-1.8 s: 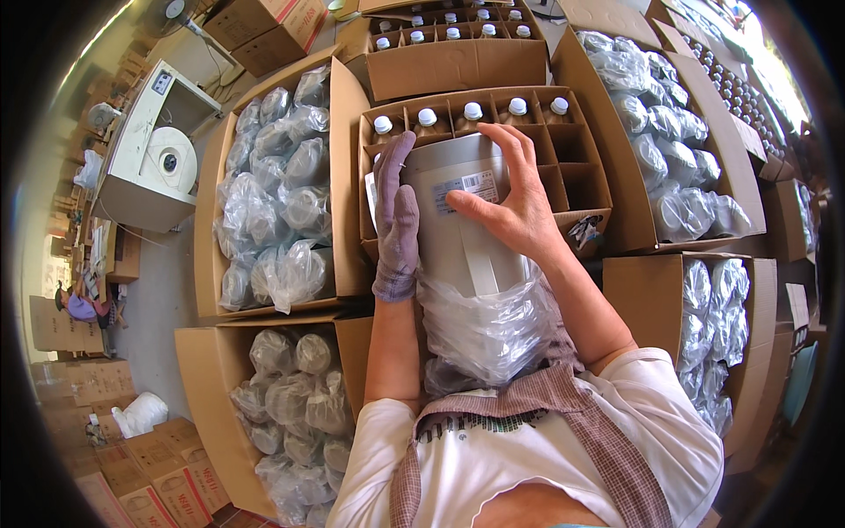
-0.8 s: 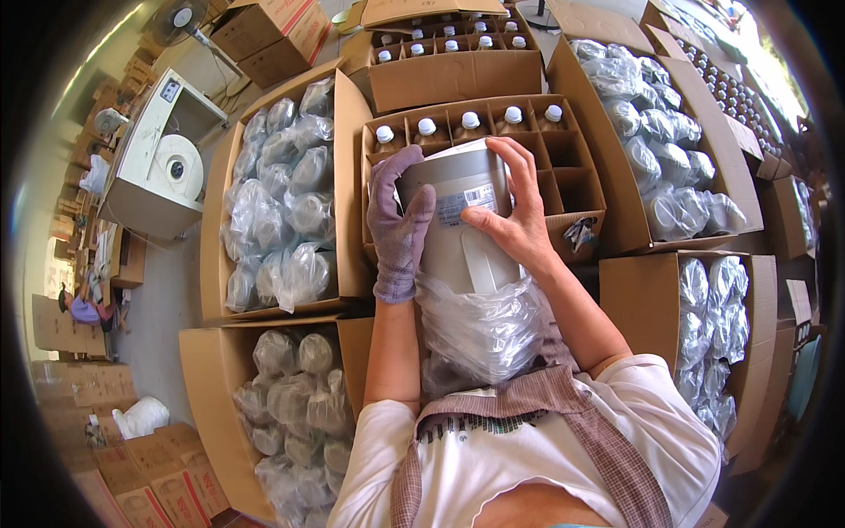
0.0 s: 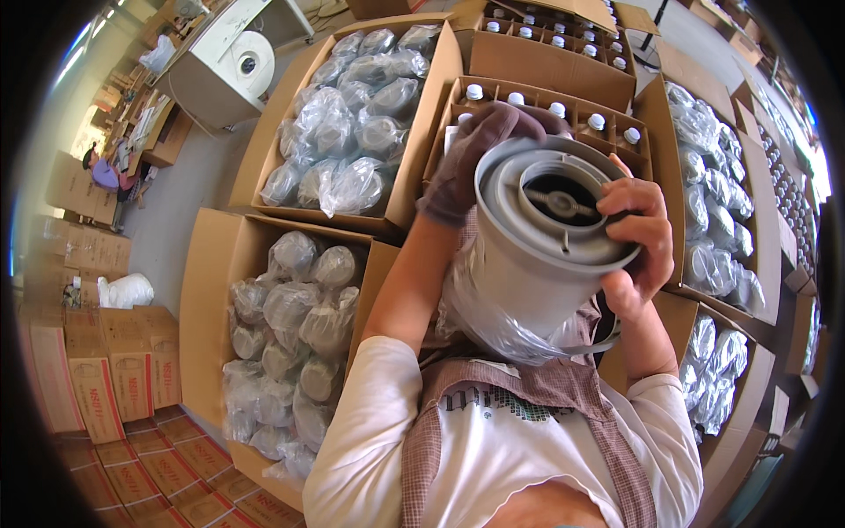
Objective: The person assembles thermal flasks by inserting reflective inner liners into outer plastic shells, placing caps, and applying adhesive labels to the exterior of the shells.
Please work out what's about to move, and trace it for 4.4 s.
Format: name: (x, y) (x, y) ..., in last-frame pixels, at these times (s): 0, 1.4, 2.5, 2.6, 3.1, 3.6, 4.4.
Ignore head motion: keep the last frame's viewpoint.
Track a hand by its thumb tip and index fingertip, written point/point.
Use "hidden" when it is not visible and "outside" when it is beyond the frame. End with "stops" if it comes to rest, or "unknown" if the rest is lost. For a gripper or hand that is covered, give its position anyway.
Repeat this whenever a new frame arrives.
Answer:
grey flask shell in plastic bag: (528, 284) (549, 174) (517, 156) stops
grey threaded base cap: (554, 201) (542, 133) (402, 118) (402, 116) (411, 69) (436, 50) (439, 69)
reflective silver flask liner: hidden (498, 82) (464, 136) (466, 136) (479, 31) (518, 26) (528, 70)
left hand: (492, 118)/(520, 136) (473, 124)/(465, 114) (391, 127)/(415, 121) (397, 129)/(425, 125) (432, 75)/(465, 70) (474, 49)/(503, 42) (483, 70)/(513, 66)
right hand: (597, 292)/(609, 224) (608, 138)/(581, 112) (450, 141)/(458, 127) (454, 139)/(461, 125) (494, 56)/(480, 27) (532, 118)/(507, 105) (539, 70)/(524, 25)

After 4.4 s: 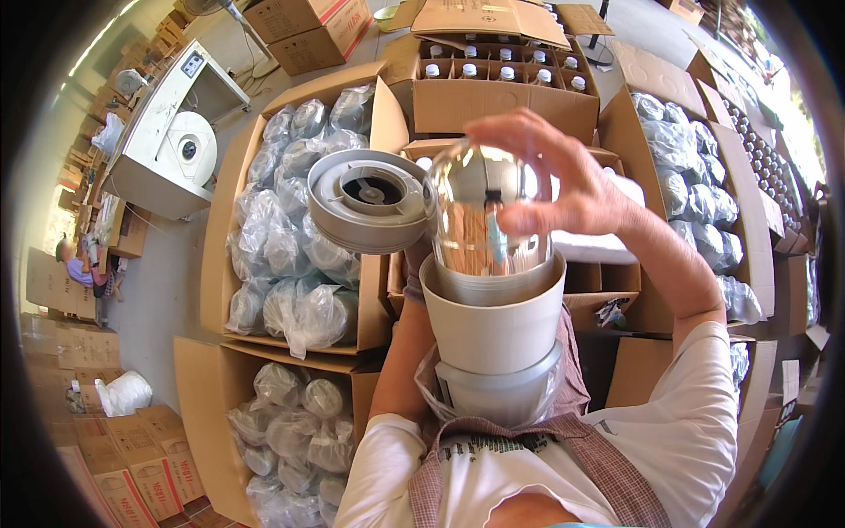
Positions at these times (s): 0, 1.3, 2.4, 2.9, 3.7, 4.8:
grey threaded base cap: (371, 198) (412, 224) (451, 188) (503, 127) (461, 143) (478, 101)
reflective silver flask liner: (488, 218) (506, 300) (495, 301) (506, 290) stops
left hand: (427, 189)/(464, 168) (451, 234)/(493, 221) (407, 181)/(418, 177) (463, 194)/(446, 170) (478, 169)/(449, 114) (539, 193)/(490, 86)
right hand: (506, 234)/(475, 126) (519, 342)/(514, 293) (468, 312)/(496, 263) (517, 104)/(490, 111) (474, 190)/(492, 110) (504, 120)/(503, 87)

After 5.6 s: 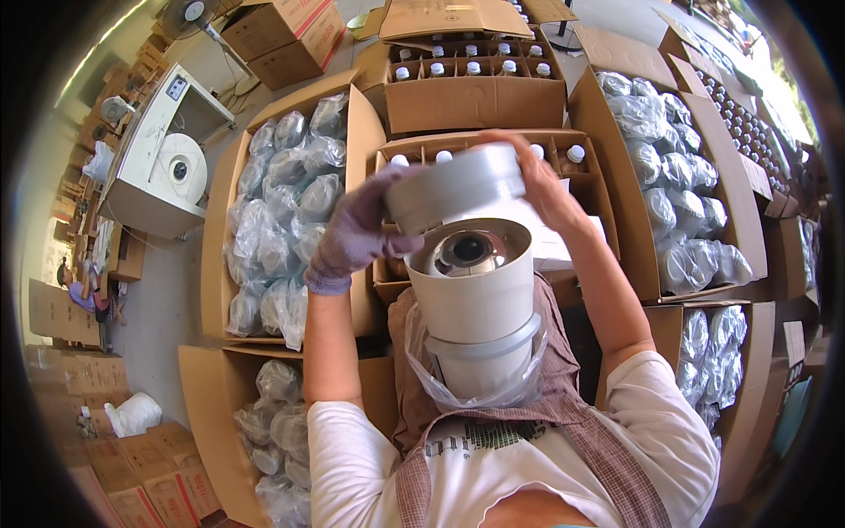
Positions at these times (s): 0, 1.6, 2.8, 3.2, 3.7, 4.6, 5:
grey flask shell in plastic bag: (475, 319) (475, 309) (463, 313) (457, 323) (469, 316) (471, 311) (466, 326)
grey threaded base cap: (456, 187) (470, 223) (449, 228) (438, 241) (455, 227) (470, 223) (453, 253)
left hand: (420, 250)/(416, 173) (383, 224)/(417, 189) (368, 224)/(411, 215) (366, 243)/(413, 234) (387, 230)/(423, 210) (415, 232)/(435, 220) (437, 246)/(453, 235)
right hand: (538, 151)/(479, 147) (524, 182)/(479, 191) (510, 212)/(476, 200) (485, 224)/(473, 222) (489, 204)/(470, 200) (515, 177)/(480, 180) (515, 224)/(484, 230)

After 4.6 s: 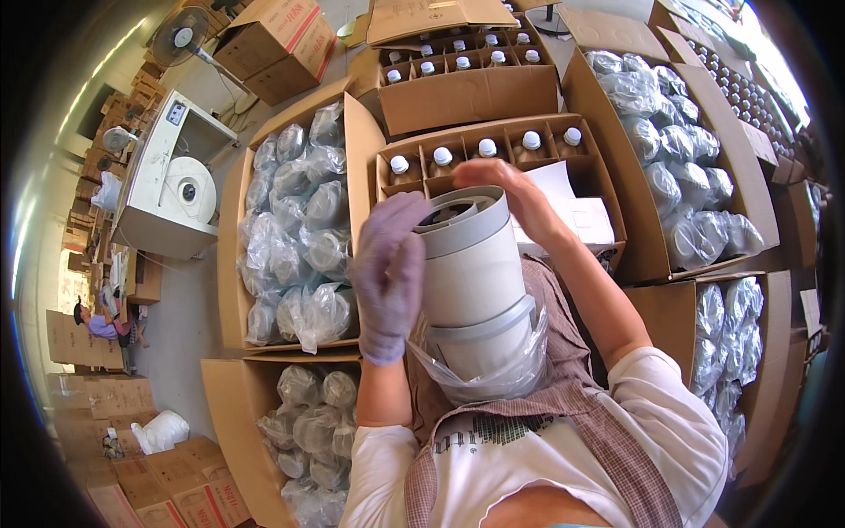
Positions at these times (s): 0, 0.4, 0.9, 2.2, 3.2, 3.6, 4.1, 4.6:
grey flask shell in plastic bag: (475, 304) (464, 312) (473, 291) (479, 336) (475, 336) (464, 337) (477, 332) (496, 332)
grey threaded base cap: (456, 218) (441, 248) (453, 245) (443, 284) (449, 255) (439, 259) (464, 253) (493, 239)
left hand: (399, 231)/(421, 218) (423, 243)/(440, 231) (428, 255)/(466, 232) (450, 274)/(437, 265) (402, 258)/(420, 235) (361, 276)/(411, 260) (382, 264)/(430, 253) (408, 230)/(459, 205)
right hand: (496, 167)/(465, 175) (498, 213)/(472, 223) (511, 207)/(485, 222) (486, 218)/(467, 245) (496, 205)/(475, 215) (478, 221)/(470, 217) (503, 209)/(476, 226) (501, 229)/(483, 225)

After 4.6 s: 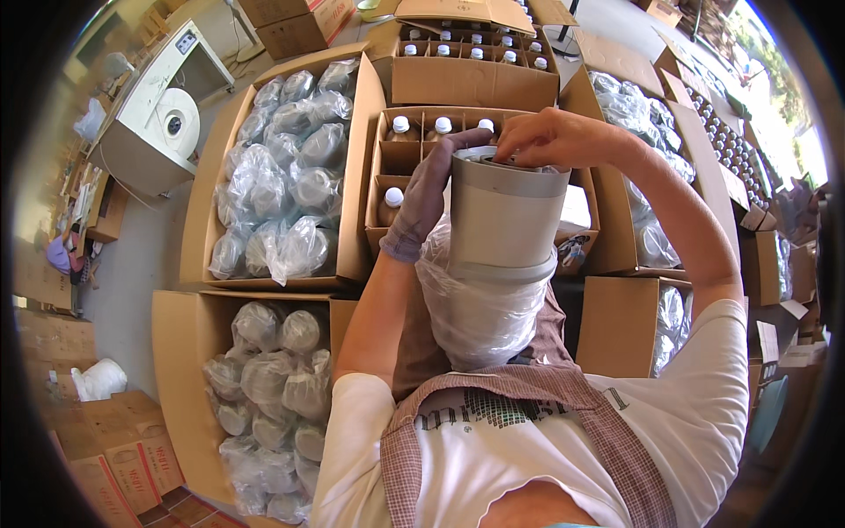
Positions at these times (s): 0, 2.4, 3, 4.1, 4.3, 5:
grey flask shell in plastic bag: (498, 257) (548, 339) (302, 347) (227, 345) (222, 329) (222, 329)
left hand: (442, 138)/(484, 137) (495, 366)/(477, 352) (248, 419)/(219, 388) (262, 303)/(250, 296) (233, 313)/(228, 309) (278, 347)/(274, 345)
right hand: (517, 163)/(499, 160) (663, 305)/(656, 301) (456, 191)/(460, 200) (489, 216)/(495, 221) stops

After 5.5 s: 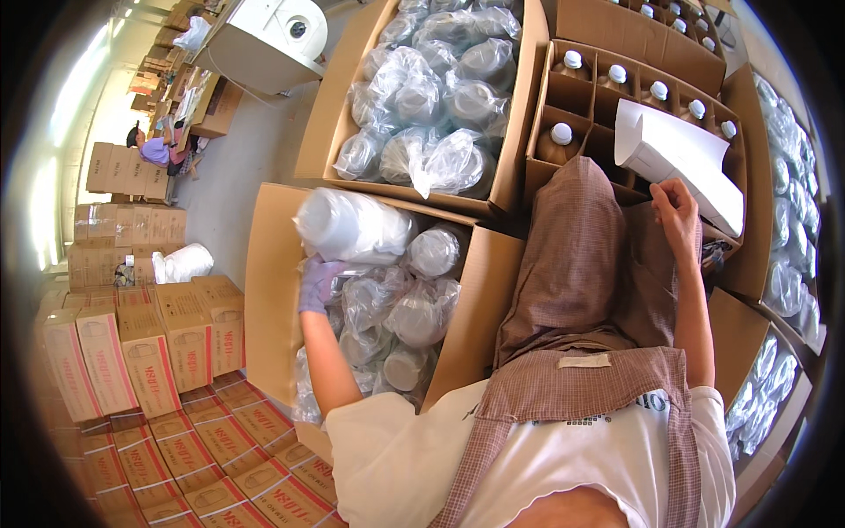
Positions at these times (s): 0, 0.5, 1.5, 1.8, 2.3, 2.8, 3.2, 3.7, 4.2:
grey flask shell in plastic bag: (359, 228) (467, 253) (642, 206) (657, 239) (658, 232) (653, 238) (656, 244) (654, 241) (659, 236)
oblong printed sticker: hidden hidden (619, 182) (666, 212) (660, 231) (688, 221) (708, 240) (721, 253) (728, 261)
left hand: (345, 266)/(341, 251) (436, 294)/(424, 284) (527, 105)/(576, 93) (614, 286)/(613, 234) (622, 85)/(653, 108) (619, 84)/(664, 127) (627, 87)/(668, 137) (614, 81)/(658, 123) (590, 78)/(649, 122)
right hand: (654, 187)/(656, 194) (537, 214)/(491, 230) (662, 267)/(676, 190) (670, 291)/(686, 268) (645, 359)/(644, 349) (685, 244)/(678, 225) (687, 243)/(690, 238) (678, 245)/(687, 240) (738, 262)/(737, 264)

